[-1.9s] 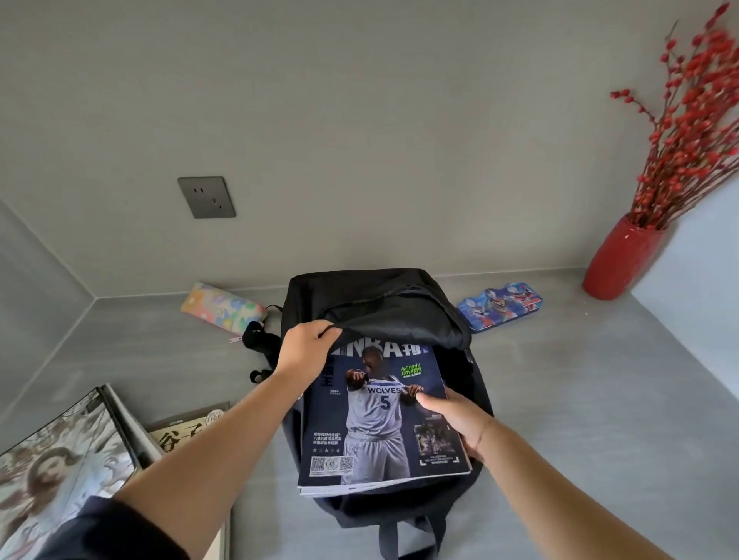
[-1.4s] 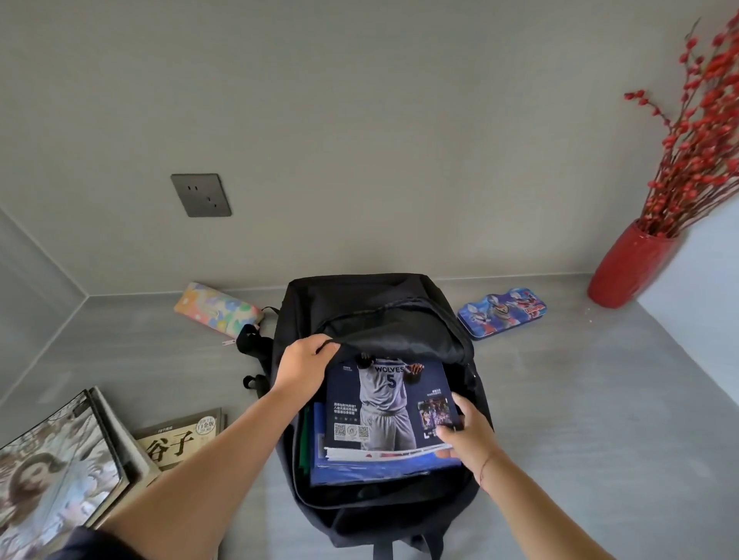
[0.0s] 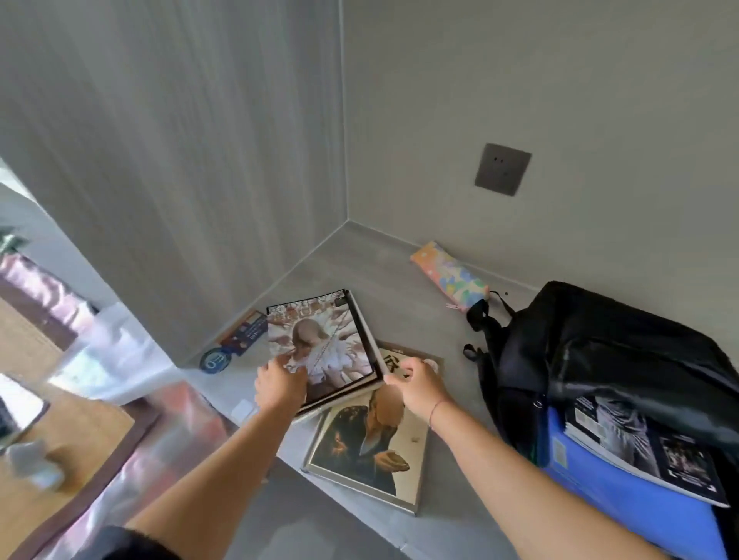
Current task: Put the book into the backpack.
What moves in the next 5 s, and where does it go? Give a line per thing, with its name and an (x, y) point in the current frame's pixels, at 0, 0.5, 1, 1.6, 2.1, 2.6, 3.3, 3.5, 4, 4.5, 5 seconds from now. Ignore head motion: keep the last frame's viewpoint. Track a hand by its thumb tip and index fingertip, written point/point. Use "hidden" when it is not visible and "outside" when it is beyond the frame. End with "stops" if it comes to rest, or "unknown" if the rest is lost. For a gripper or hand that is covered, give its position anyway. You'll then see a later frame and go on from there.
black Nike backpack: (624, 387) (624, 387) (624, 387) (624, 387) (572, 332) (614, 366) (612, 375) (607, 378) (625, 394) stops
magazine with woman on cover: (323, 350) (310, 347) (370, 306) (449, 348) (715, 509) (693, 557) (634, 419) (631, 418) (639, 434) stops
beige book with old man on cover: (372, 433) (372, 433) (372, 433) (372, 433) (372, 433) (372, 433) (372, 433) (372, 433) (372, 433) (373, 417) (426, 391)
left hand: (300, 368)/(285, 361) (287, 355)/(289, 366) (339, 346)/(339, 315) (426, 352)/(424, 346) (559, 387)/(571, 349) (636, 346)/(623, 353) (624, 359)/(620, 366) (615, 363)/(612, 365) (458, 367)/(456, 350) (347, 383)/(339, 396) (399, 357)/(391, 380)
right hand: (385, 372)/(398, 363) (349, 358)/(354, 353) (403, 345)/(397, 319) (486, 377)/(482, 359) outside/(734, 520) outside (684, 453)/(696, 434) (671, 439)/(684, 435) (505, 431)/(501, 426) (419, 423)/(416, 428) (457, 412)/(463, 388)

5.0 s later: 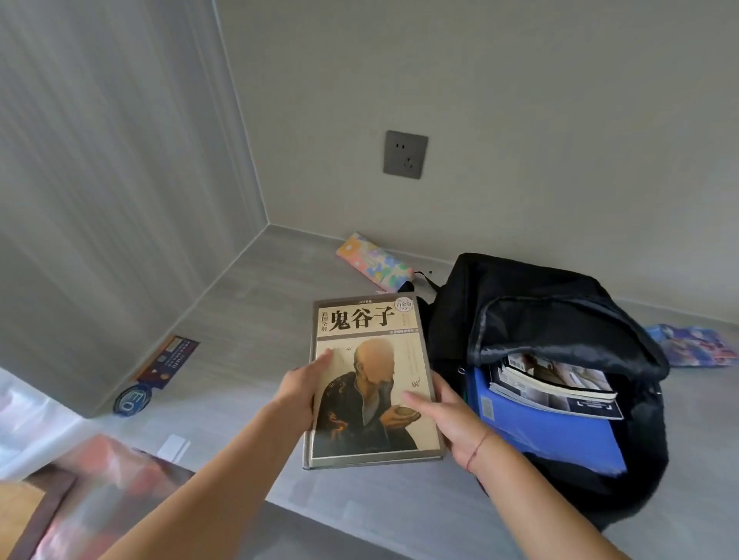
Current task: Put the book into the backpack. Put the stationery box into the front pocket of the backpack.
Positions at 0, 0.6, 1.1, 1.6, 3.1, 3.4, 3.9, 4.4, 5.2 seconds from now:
black Nike backpack: (548, 341) (523, 303) (545, 309) (538, 317) (511, 345) (507, 376) (506, 374) (538, 346) (538, 346)
beige book with old man on cover: (369, 379) (620, 443) (681, 504) (582, 435) (571, 367) hidden hidden hidden hidden
pastel floral pencil case: (374, 262) (374, 262) (374, 262) (374, 262) (374, 262) (374, 262) (374, 262) (379, 264) (368, 279)
left hand: (339, 351)/(335, 375) (493, 350)/(503, 312) (566, 291)/(551, 308) (558, 290)/(551, 301) (518, 305)/(489, 293) (511, 403)/(505, 401) (497, 379)/(511, 394) (410, 274)/(409, 274) (379, 249)/(386, 258)
right hand: (400, 393)/(405, 369) (684, 469)/(655, 438) outside/(704, 491) (639, 445)/(603, 426) (653, 335)/(652, 318) (666, 420)/(647, 419) (666, 406)/(615, 414) (488, 280)/(470, 276) (383, 267)/(383, 260)

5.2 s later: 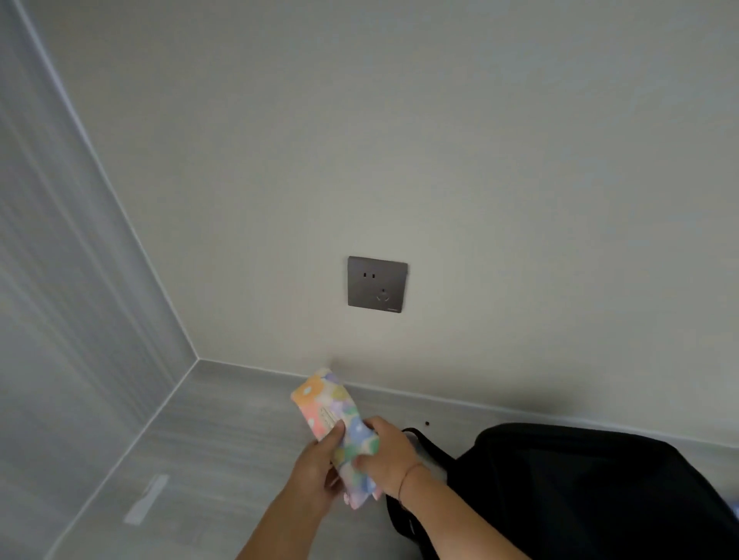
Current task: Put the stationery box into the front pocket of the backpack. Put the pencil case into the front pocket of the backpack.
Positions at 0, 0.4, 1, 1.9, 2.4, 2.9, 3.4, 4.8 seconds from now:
black Nike backpack: (589, 502) (589, 502) outside outside outside outside outside (609, 497)
pastel floral pencil case: (338, 436) (529, 481) outside outside outside outside hidden hidden
blue cartoon stationery box: (734, 508) (734, 508) (734, 508) (734, 508) (734, 508) (734, 508) (734, 508) outside
left hand: (348, 425)/(361, 433) (537, 482)/(523, 459) outside outside outside outside outside outside
right hand: (358, 456)/(356, 435) (542, 469)/(535, 454) outside outside outside outside (686, 557)/(623, 514) outside

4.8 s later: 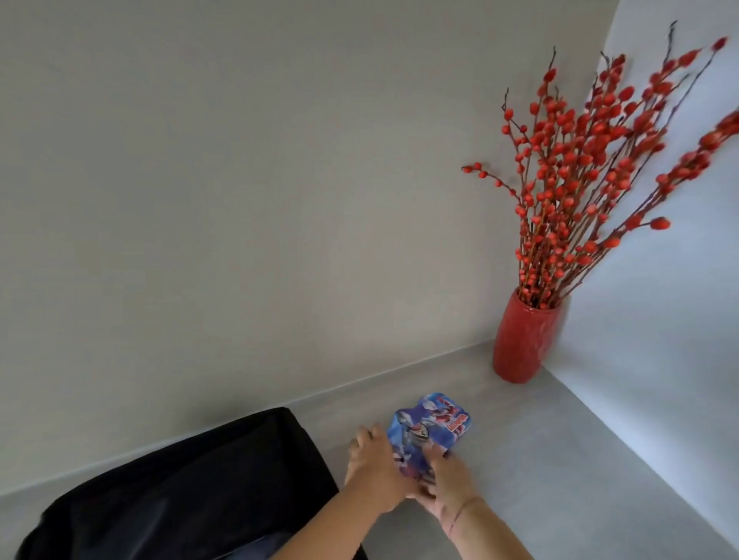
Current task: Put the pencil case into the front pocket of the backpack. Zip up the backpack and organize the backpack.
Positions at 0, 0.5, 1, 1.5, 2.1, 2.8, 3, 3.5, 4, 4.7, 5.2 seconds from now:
black Nike backpack: (185, 502) (185, 502) outside outside outside outside outside outside outside outside outside
blue cartoon stationery box: (427, 433) outside outside outside outside outside outside outside outside hidden hidden
left hand: (421, 482)/(381, 427) outside/(161, 527) outside outside outside outside outside outside outside outside outside/(199, 552)
right hand: (418, 443)/(409, 444) outside outside outside outside outside outside outside outside outside (274, 541)/(262, 539)

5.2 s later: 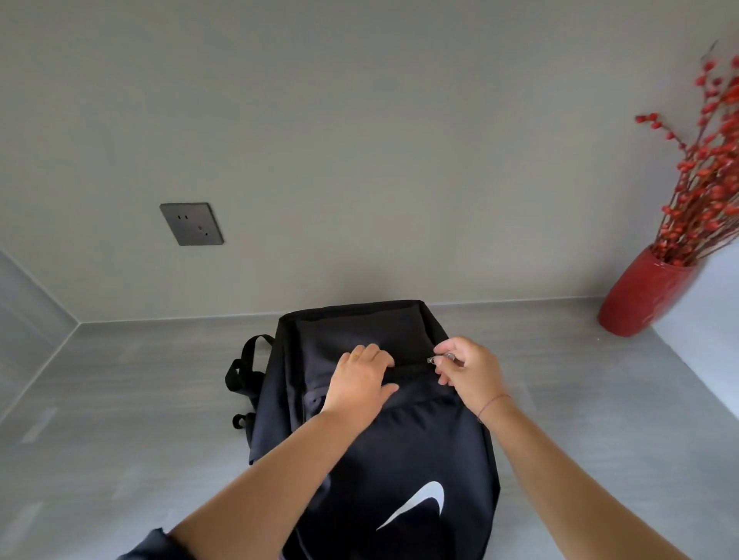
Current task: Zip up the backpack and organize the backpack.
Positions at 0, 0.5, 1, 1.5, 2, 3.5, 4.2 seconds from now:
black Nike backpack: (379, 433) (382, 430) (388, 442) (371, 446) (366, 456) (364, 461) (387, 455)
left hand: (398, 374)/(393, 354) (386, 370)/(381, 363) (263, 454)/(260, 463) (261, 450)/(257, 462) (295, 432)/(279, 453) outside (502, 554)/(470, 514)
right hand: (443, 359)/(435, 356) (455, 365)/(456, 362) (285, 480)/(292, 458) (300, 455)/(291, 457) (292, 472)/(288, 464) outside (526, 532)/(543, 549)

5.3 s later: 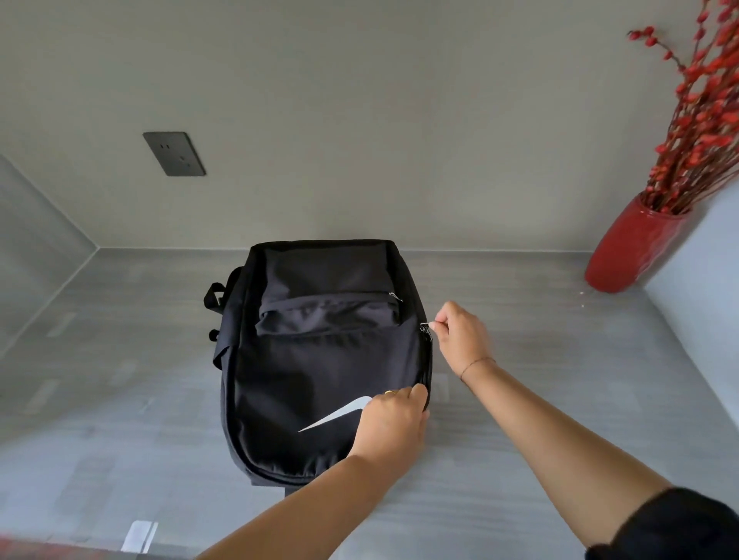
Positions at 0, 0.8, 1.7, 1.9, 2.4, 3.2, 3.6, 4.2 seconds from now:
black Nike backpack: (326, 356) (316, 356) (257, 270) (278, 266) (289, 262) (194, 270) (206, 273) (267, 254)
left hand: (416, 440)/(407, 424) (246, 418)/(244, 416) (207, 127)/(204, 139) (235, 151)/(243, 163) (341, 275)/(261, 223) (129, 240)/(162, 227) (103, 241)/(137, 233) (183, 185)/(180, 170)
right hand: (435, 321)/(443, 327) (391, 355)/(397, 354) (371, 240)/(355, 248) (374, 235)/(385, 242) (366, 238)/(359, 235) (279, 251)/(285, 253) (254, 189)/(255, 189) (357, 206)/(363, 225)

